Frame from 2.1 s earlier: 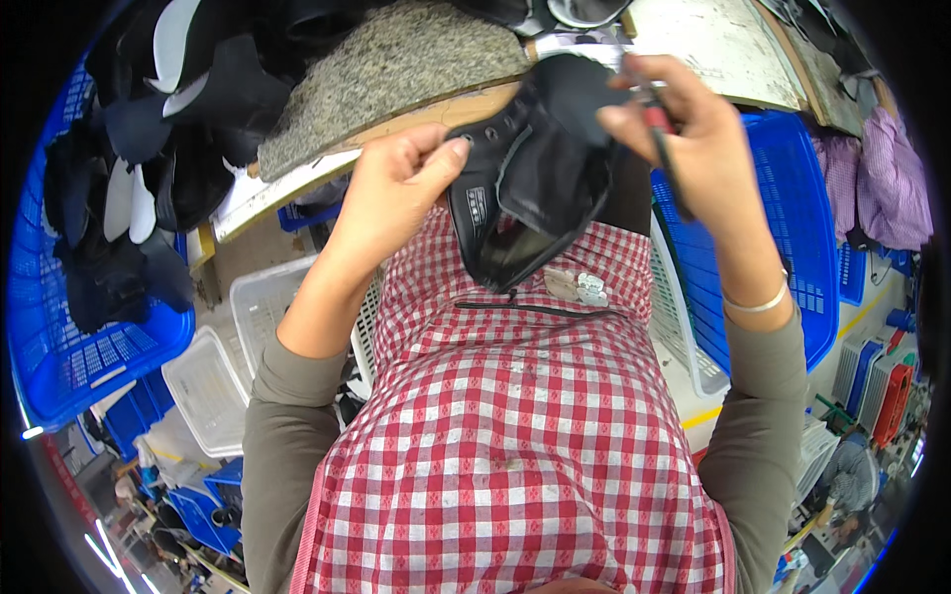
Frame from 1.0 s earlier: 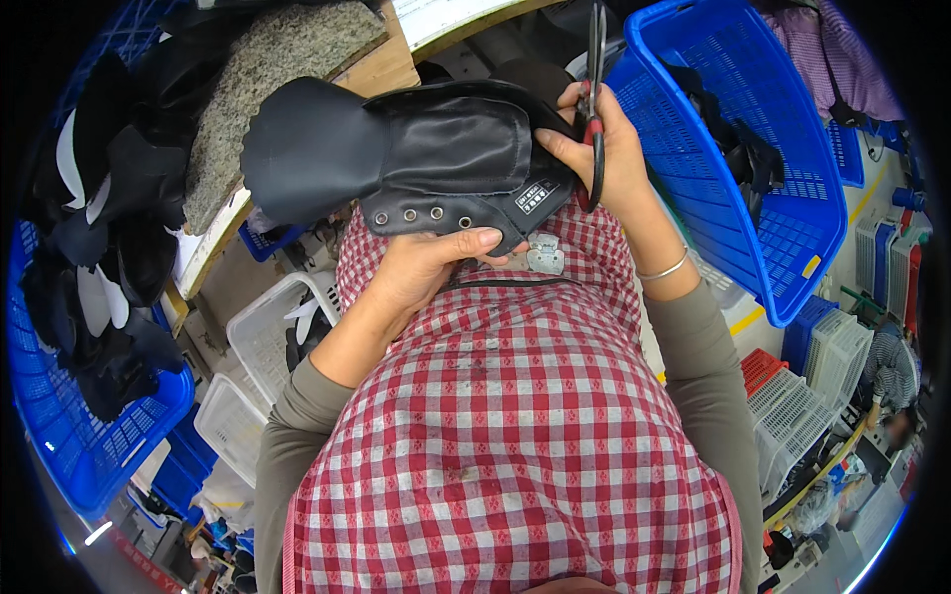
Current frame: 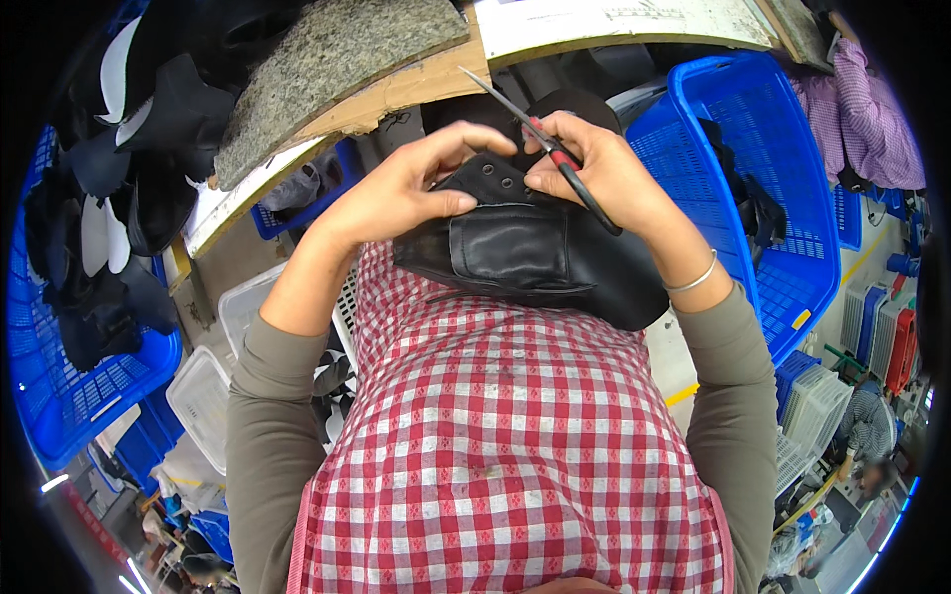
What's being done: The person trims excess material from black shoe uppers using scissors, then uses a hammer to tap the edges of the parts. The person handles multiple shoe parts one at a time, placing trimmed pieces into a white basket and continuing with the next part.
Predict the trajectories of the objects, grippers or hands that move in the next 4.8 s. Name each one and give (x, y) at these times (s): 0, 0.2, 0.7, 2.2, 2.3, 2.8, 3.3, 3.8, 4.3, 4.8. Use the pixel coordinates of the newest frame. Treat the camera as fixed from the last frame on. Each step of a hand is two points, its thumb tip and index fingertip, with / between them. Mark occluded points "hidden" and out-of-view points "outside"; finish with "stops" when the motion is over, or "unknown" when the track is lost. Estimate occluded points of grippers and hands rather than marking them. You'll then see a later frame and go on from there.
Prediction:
red-handled scissors: (553, 150) (557, 146) (519, 188) (599, 162) (578, 169) (605, 174) (549, 195) (549, 219) stops
black shoe upper with eyelets: (528, 245) (528, 242) (514, 248) (539, 220) (535, 220) (542, 220) (520, 235) (509, 249) stops
left hand: (474, 210)/(502, 152) (464, 224)/(500, 165) (443, 242)/(475, 174) (490, 206)/(507, 167) (490, 213)/(505, 168) (480, 217)/(499, 158) (470, 237)/(489, 169) (464, 236)/(479, 181) stops
right hand: (526, 178)/(528, 142) (527, 164)/(535, 129) (527, 214)/(520, 178) (558, 191)/(578, 156) (536, 212)/(568, 149) (600, 206)/(593, 160) (575, 222)/(549, 181) (577, 244)/(549, 204) (578, 244)/(551, 213) (573, 246)/(544, 213)

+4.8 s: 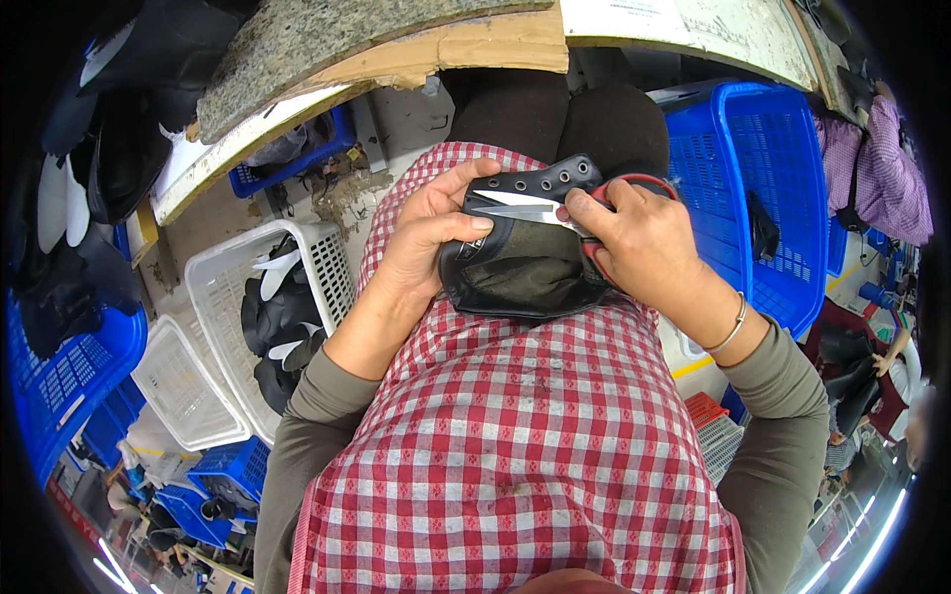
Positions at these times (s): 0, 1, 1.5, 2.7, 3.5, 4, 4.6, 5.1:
red-handled scissors: (566, 214) (560, 211) (556, 209) (571, 214) (559, 207) (556, 204) (615, 147) (602, 131)
black shoe upper with eyelets: (529, 245) (526, 245) (529, 244) (530, 248) (528, 242) (530, 239) (548, 233) (563, 233)
left hand: (483, 229)/(500, 167) (486, 226)/(501, 167) (486, 225)/(498, 168) (484, 223)/(496, 164) (486, 219)/(496, 165) (485, 215)/(494, 160) (490, 219)/(492, 147) (481, 179)/(479, 156)
right hand: (590, 242)/(570, 206) (588, 233)/(567, 199) (584, 230)/(564, 200) (597, 229)/(581, 206) (589, 218)/(571, 192) (584, 218)/(564, 190) (604, 169)/(596, 136) (571, 171)/(574, 127)

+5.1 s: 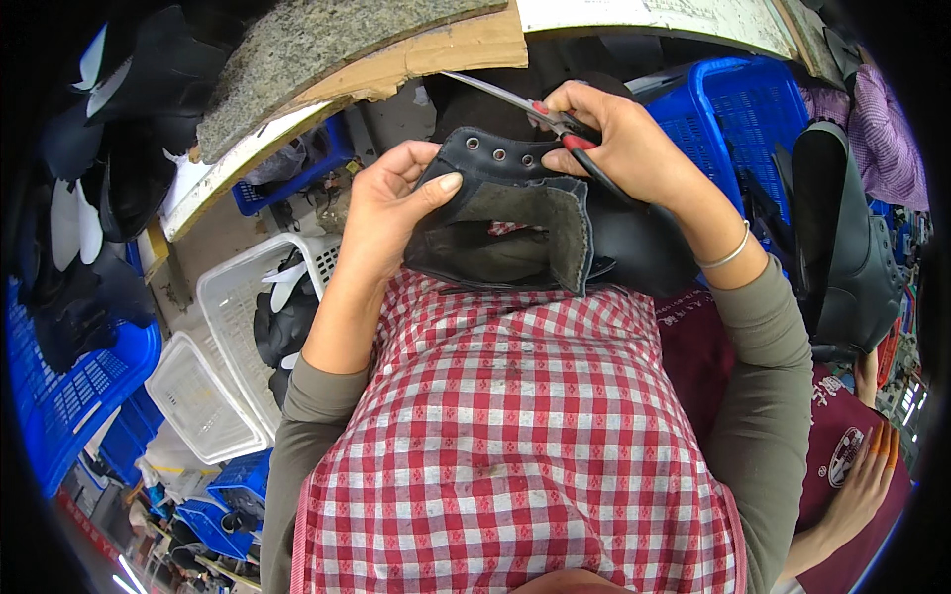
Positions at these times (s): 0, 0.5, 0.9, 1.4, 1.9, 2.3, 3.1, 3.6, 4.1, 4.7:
red-handled scissors: (547, 116) (560, 123) (736, 66) outside outside stops
black shoe upper with eyelets: (542, 223) (548, 225) (507, 97) outside (251, 100) (302, 61) (608, 47) (735, 140) (873, 159) (878, 199)
black shoe upper with white lining: hidden hidden outside outside outside hidden outside (801, 2) hidden hidden
left hand: (458, 178)/(456, 157) (464, 205)/(464, 177) (327, 130)/(322, 85) (283, 95)/(291, 39) (239, 165)/(236, 139) (239, 146)/(235, 121) (580, 16)/outside unknown
right hand: (546, 162)/(545, 120) (549, 168)/(551, 133) (668, 85)/(689, 54) outside outside outside (670, 101)/(700, 3) (795, 154)/(798, 127) unknown

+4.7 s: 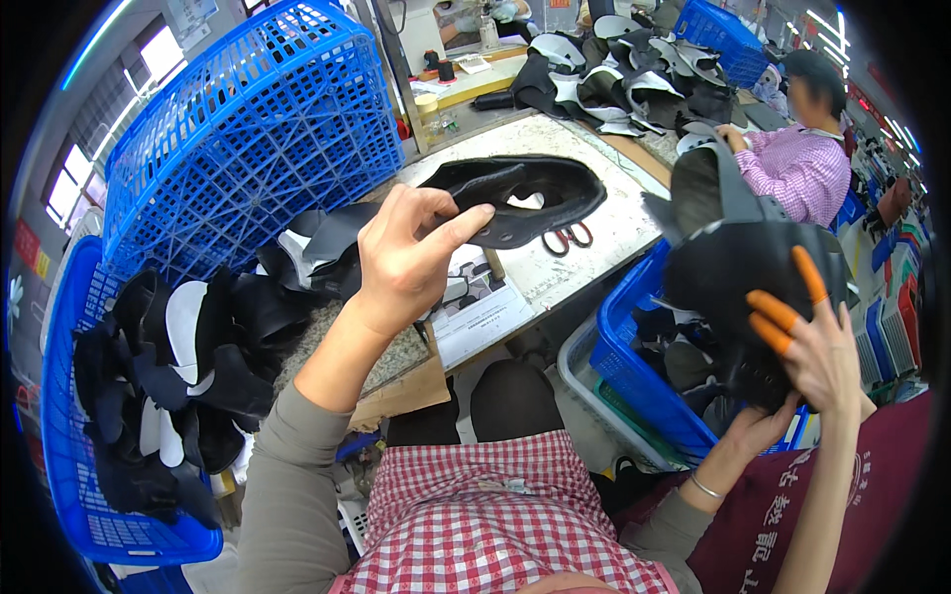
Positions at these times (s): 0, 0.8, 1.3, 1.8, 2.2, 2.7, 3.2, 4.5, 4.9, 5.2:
black shoe upper with eyelets and label: (513, 198) (483, 354) (535, 322) (561, 304) (801, 249) (800, 248) (811, 245) (806, 306) (508, 431) (454, 468)
left hand: (451, 231)/(489, 210) (485, 432)/(519, 421) (534, 410)/(558, 413) (554, 413)/(588, 415) (465, 409)/(494, 403) (412, 399)/(423, 390) (772, 403)/(768, 328) (708, 269)/(719, 230) (444, 399)/(454, 377) (406, 459)/(410, 432)
right hand: (807, 333)/(777, 306) (609, 366)/(596, 344) (649, 404)/(662, 372) (616, 477)/(631, 450) (775, 389)/(799, 374) (805, 367)/(821, 352) (696, 282)/(697, 271) (666, 369)/(700, 340) (552, 381)/(553, 356) (449, 425)/(459, 429)

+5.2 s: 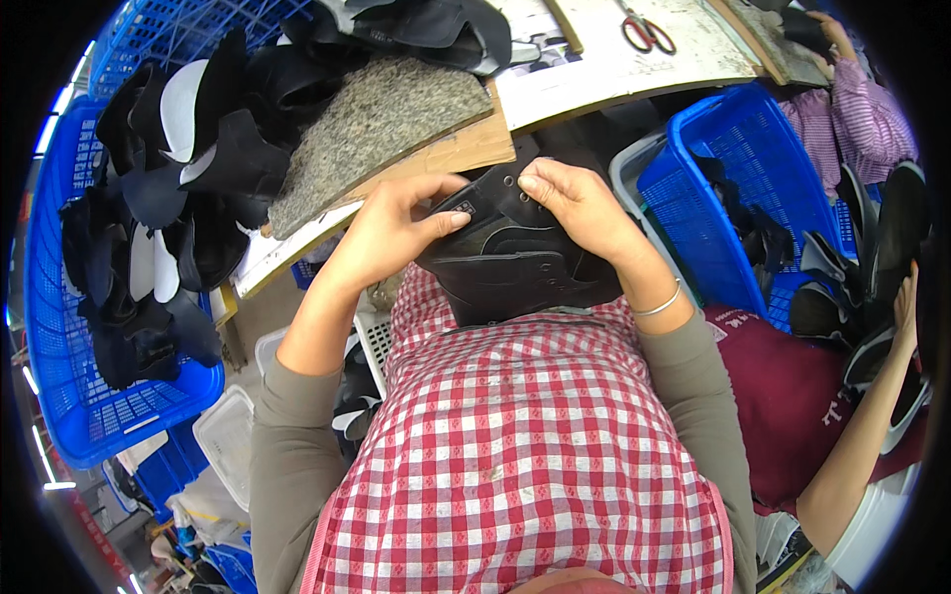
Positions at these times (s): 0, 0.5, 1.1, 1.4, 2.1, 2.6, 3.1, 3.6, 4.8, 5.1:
red-handled scissors: (640, 25) (640, 25) (646, 30) (653, 28) (504, 250) (495, 247) (498, 249) (494, 247) (489, 214) (476, 191)
black shoe upper with eyelets and label: (513, 249) (511, 256) (502, 260) (498, 262) (488, 296) (487, 294) (485, 294) (486, 295) (484, 285) (487, 282)
left hand: (461, 223)/(467, 192) (459, 237)/(475, 203) (441, 256)/(448, 239) (450, 255)/(459, 240) (448, 277)/(446, 257) (447, 275)/(444, 255) (450, 275)/(446, 254) (449, 275)/(446, 255) (447, 280)/(445, 256) (451, 274)/(449, 230)
right hand: (520, 183)/(528, 196) (499, 196)/(496, 206) (645, 42)/(657, 25) (628, 58)/(628, 26) (537, 264)/(502, 234) (530, 258)/(491, 232) (532, 261)/(491, 235) (529, 257)/(488, 229) (520, 233)/(493, 206) (480, 239)/(466, 192)

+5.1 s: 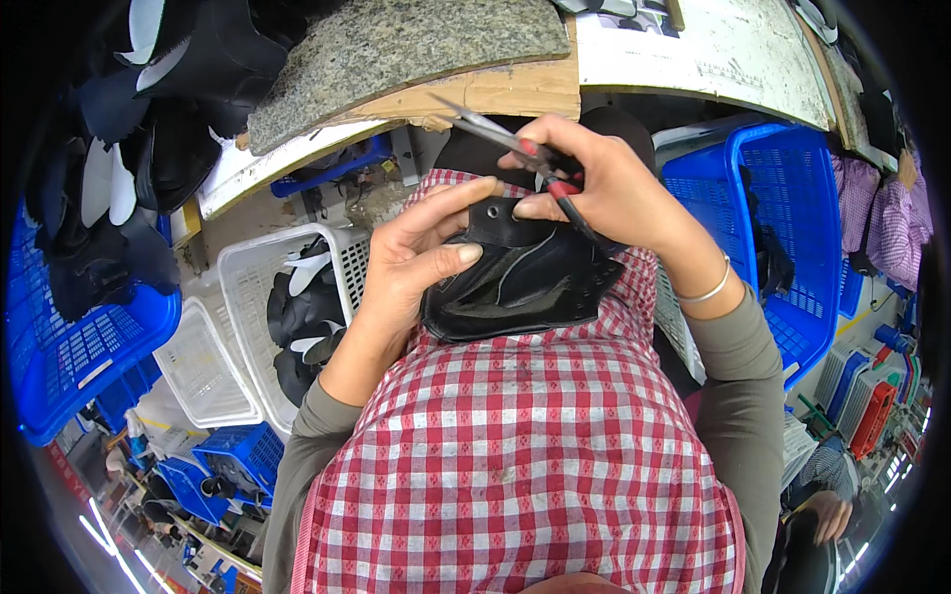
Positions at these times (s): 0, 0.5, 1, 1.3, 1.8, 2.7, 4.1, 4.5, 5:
red-handled scissors: (535, 154) (522, 159) (692, 146) (670, 189) (654, 230) (600, 209) (625, 154) (559, 178) (360, 215)
black shoe upper with eyelets and label: (520, 270) (518, 245) (610, 154) hidden (846, 512) hidden hidden hidden hidden
left hand: (480, 253)/(486, 192) (476, 207)/(474, 192) (510, 121)/(505, 100) unknown
right hand: (521, 212)/(519, 149) (503, 216)/(510, 158) (661, 150)/(681, 143) (646, 199)/(670, 178) (634, 243)/(658, 219) (584, 242)/(602, 195) (619, 182)/(636, 157) (571, 229)/(582, 182) (500, 260)/(490, 247)

